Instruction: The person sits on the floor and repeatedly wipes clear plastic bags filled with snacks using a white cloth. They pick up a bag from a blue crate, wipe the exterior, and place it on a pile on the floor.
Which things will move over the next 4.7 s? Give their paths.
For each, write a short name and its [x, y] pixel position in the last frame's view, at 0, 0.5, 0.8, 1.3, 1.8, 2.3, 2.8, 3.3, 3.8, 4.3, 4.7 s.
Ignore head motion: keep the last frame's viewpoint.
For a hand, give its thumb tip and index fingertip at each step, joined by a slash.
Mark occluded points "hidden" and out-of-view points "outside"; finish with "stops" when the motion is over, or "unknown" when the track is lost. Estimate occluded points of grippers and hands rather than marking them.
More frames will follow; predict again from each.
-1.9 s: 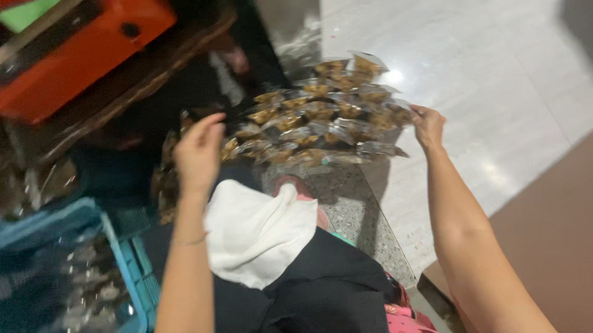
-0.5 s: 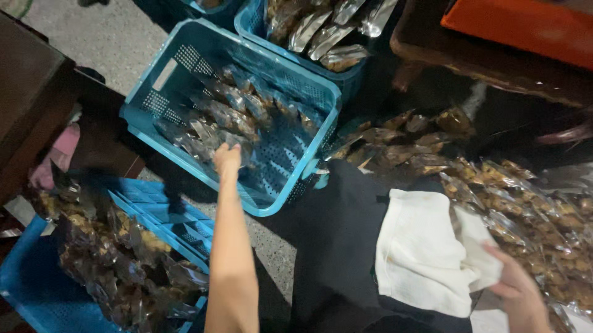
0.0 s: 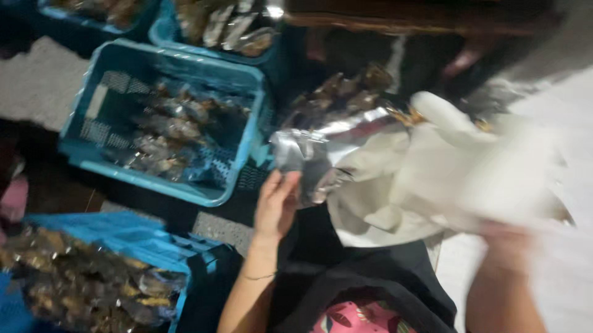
white cloth: [445, 180] [397, 174] [452, 180] [409, 174] [420, 172] [411, 199] [408, 173] [392, 215] [412, 198] [404, 197] [416, 212]
foil-backed snack bag: [324, 153] [358, 178] [362, 175] [361, 180] [376, 206] [386, 187] [352, 192] [363, 159] [363, 190] [371, 187] [378, 180]
left hand: [289, 179]/[288, 176] [338, 191]/[342, 190] [331, 187]/[337, 184] [337, 189]/[343, 187] [344, 214]/[352, 208] [326, 206]/[339, 197] [314, 197]/[324, 189] [316, 153]/[316, 136] [398, 143]/[407, 135] [399, 144]/[401, 137] [407, 140]/[405, 134]
right hand: [416, 200]/[418, 183] [412, 156]/[414, 150] [431, 212]/[422, 188] [401, 161]/[402, 150] [411, 215]/[404, 199] [434, 157]/[425, 150] [359, 186]/[362, 162] [418, 167]/[411, 168] [438, 181]/[438, 173] [419, 157]/[419, 151] [460, 212]/[462, 197]

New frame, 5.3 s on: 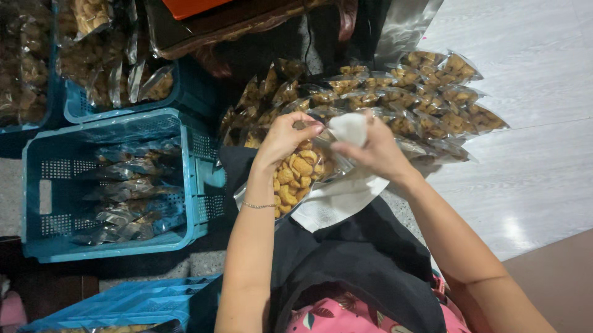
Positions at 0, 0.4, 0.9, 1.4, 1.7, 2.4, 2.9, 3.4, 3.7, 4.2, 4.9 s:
white cloth: [345, 176] [336, 190] [339, 187] [344, 187] [338, 179] [324, 171] stops
foil-backed snack bag: [296, 171] [294, 176] [294, 175] [297, 174] [280, 166] [172, 184] [210, 179] [230, 176] [236, 171] [225, 168] [225, 172]
left hand: [320, 130]/[319, 126] [308, 129]/[305, 120] [304, 128]/[303, 125] [306, 127]/[306, 127] [281, 115]/[285, 114] [135, 192]/[132, 177] [187, 187]/[180, 174] [208, 184]/[199, 169] [220, 179]/[212, 168] [188, 182]/[188, 178] [127, 189]/[123, 190]
right hand: [339, 148]/[343, 129] [317, 137]/[319, 123] [313, 142]/[313, 125] [349, 173]/[352, 155] [328, 146]/[336, 122] [161, 160]/[144, 164] [197, 165]/[185, 166] [213, 163]/[207, 162] [220, 159]/[210, 161] [209, 157]/[201, 155] [299, 105]/[294, 100]

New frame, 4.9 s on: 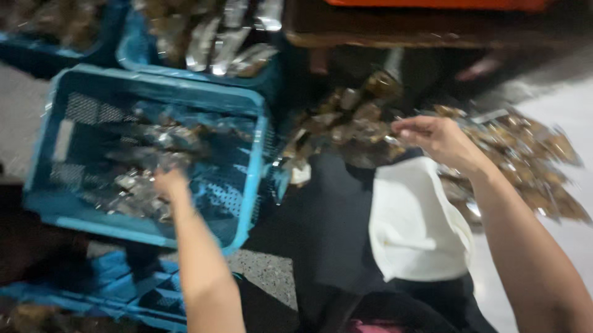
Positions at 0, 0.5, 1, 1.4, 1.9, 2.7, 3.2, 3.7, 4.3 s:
white cloth: [419, 220] [419, 220] [472, 208] outside [477, 241] [497, 235] outside [450, 229] outside
foil-backed snack bag: [158, 171] [356, 173] [431, 242] [403, 222] [373, 223] [385, 216] [416, 247] stops
left hand: [172, 159]/[166, 158] [305, 217]/[302, 220] [359, 250]/[378, 246] [333, 226]/[341, 207] [351, 223]/[364, 213] [365, 221]/[362, 209] [396, 265]/[399, 262] [384, 269]/[382, 274] [382, 264]/[383, 262]
right hand: [409, 138]/[401, 130] [449, 192]/[413, 198] [488, 172]/[475, 180] [527, 245]/[529, 214] [416, 222]/[425, 195] [428, 198]/[434, 188] [482, 241]/[470, 201] [469, 162]/[458, 171] [485, 230]/[454, 202]

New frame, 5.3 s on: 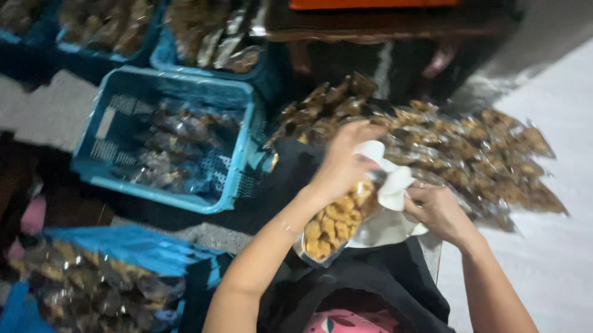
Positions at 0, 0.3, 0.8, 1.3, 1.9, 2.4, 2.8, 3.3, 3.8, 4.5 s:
white cloth: [387, 199] [379, 194] [373, 190] [376, 209] [414, 203] [389, 200] [383, 212] [382, 212] [396, 213] [348, 185]
foil-backed snack bag: [338, 217] [334, 218] [326, 204] [346, 196] [355, 196] [351, 200] [346, 202] [347, 200] [355, 193] [412, 118]
left hand: [378, 161]/[371, 139] [336, 170]/[330, 162] [346, 156]/[349, 153] [353, 160]/[354, 153] [385, 162]/[374, 157] [379, 168]/[382, 162] [371, 163]/[372, 155] [367, 157]/[366, 155] [367, 155]/[367, 154] [384, 111]/[398, 104]
right hand: [404, 201]/[400, 195] [386, 208]/[379, 198] [379, 189]/[379, 187] [371, 163]/[370, 165] [467, 173]/[452, 167] [393, 191]/[400, 174] [381, 175]/[391, 172] [374, 175]/[373, 171] [408, 205]/[421, 190] [433, 123]/[428, 112]

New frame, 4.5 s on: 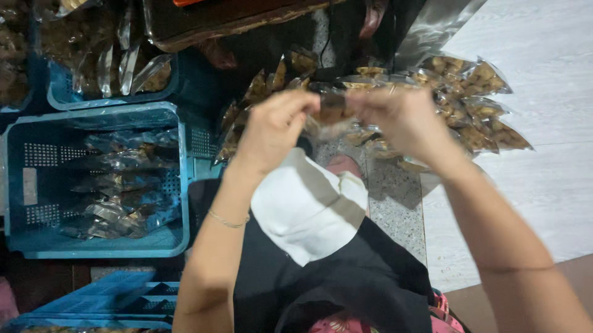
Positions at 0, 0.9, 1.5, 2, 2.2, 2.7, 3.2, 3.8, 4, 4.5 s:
white cloth: [306, 205] [306, 205] [306, 205] [313, 186] [322, 194] [320, 185] [340, 199] [335, 198] [361, 204] [327, 181]
foil-backed snack bag: [332, 116] [298, 124] hidden hidden hidden hidden hidden hidden hidden hidden
foil-backed snack bag: hidden hidden [187, 129] [104, 184] [155, 171] [250, 209] [290, 189] [281, 191] [308, 168] [284, 224]
left hand: [302, 112]/[313, 100] [103, 138]/[111, 138] [192, 123]/[190, 138] [119, 202]/[114, 193] [130, 243]/[129, 248] [270, 222]/[272, 205] [264, 211]/[272, 207] [264, 210]/[270, 213] [273, 235]/[273, 229] [272, 259]/[275, 245]
right hand: [359, 108]/[351, 96] [308, 130]/[303, 123] [369, 164]/[368, 174] [413, 135]/[397, 137] [464, 145]/[438, 119] [259, 259]/[253, 210] [365, 141]/[351, 125] [343, 142]/[338, 131] [454, 122]/[426, 112] [305, 184]/[301, 161]

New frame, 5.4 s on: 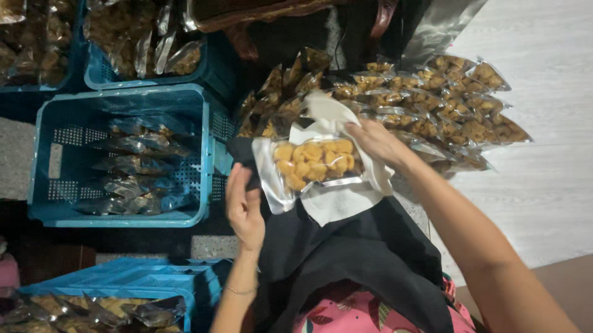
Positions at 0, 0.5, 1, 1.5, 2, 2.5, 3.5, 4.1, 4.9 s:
white cloth: [350, 176] [373, 150] [350, 167] [346, 169] [376, 160] [345, 173] [353, 176] [339, 164] [348, 140]
foil-backed snack bag: [310, 165] [293, 157] [304, 169] [304, 171] [307, 170] [304, 174] [304, 175] [266, 128] [267, 146]
left hand: [257, 193]/[251, 172] [287, 104]/[291, 110] [326, 126]/[325, 121] [307, 122]/[311, 110] [333, 121]/[324, 115] [328, 132]/[327, 121] [315, 122]/[312, 123] [228, 120]/[233, 103] [281, 140]/[280, 125]
right hand: [348, 124]/[352, 138] [395, 109]/[373, 112] [355, 155]/[351, 153] [335, 128]/[335, 127] [430, 116]/[397, 118] [338, 147]/[340, 120] [348, 162]/[355, 159] [332, 143]/[335, 121] [330, 171]/[329, 145]

